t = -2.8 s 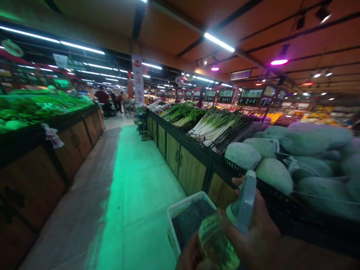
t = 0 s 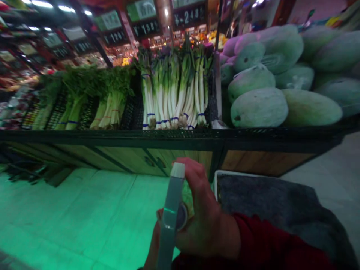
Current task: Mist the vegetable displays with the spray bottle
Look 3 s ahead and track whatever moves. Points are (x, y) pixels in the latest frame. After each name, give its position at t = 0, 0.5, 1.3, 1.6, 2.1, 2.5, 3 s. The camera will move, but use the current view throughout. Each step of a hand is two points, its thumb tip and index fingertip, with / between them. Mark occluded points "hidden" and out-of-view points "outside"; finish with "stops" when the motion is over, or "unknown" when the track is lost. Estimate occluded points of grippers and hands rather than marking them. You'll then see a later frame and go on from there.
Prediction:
clear yellowish spray bottle with grey trigger head: (178, 214) (166, 168) (138, 134) (131, 130) (146, 117) (156, 116) (167, 117)
right hand: (166, 211)/(179, 165) (153, 164)/(163, 125) (120, 135)/(130, 112) (114, 130)/(119, 109) (129, 119)/(134, 93) (143, 113)/(153, 91) (155, 115)/(169, 93)

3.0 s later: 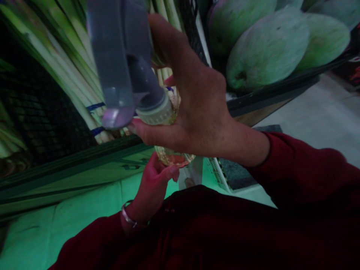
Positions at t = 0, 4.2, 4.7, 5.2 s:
clear yellowish spray bottle with grey trigger head: (156, 111) hidden hidden outside
dark grey cloth: (239, 173) (268, 147) (268, 146) (266, 157)
right hand: (131, 126)/(139, 21) (261, 156)/(263, 156) (250, 150)/(251, 149) (184, 159)/(181, 149)

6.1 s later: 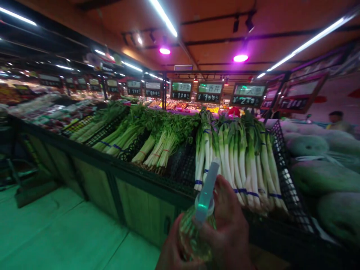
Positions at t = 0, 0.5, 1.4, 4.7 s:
clear yellowish spray bottle with grey trigger head: (202, 211) (201, 179) (184, 156) (77, 131)
left hand: (204, 264)/(189, 218) (191, 212)/(183, 189) (178, 185)/(173, 171) (58, 143)/(78, 145)
right hand: (196, 212)/(216, 179) (196, 171)/(211, 145) (176, 149)/(188, 134) (63, 122)/(76, 113)

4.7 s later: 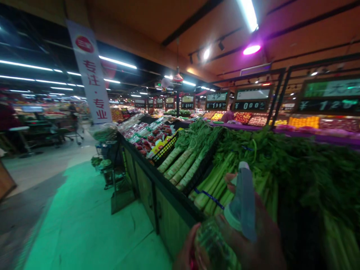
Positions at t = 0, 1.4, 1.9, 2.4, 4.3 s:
clear yellowish spray bottle with grey trigger head: (231, 224) (152, 183) (156, 164) (143, 156) (127, 139)
right hand: (220, 210)/(234, 180) (149, 179)/(162, 163) (148, 155)/(159, 144) (134, 146)/(145, 139) (122, 132)/(129, 126)

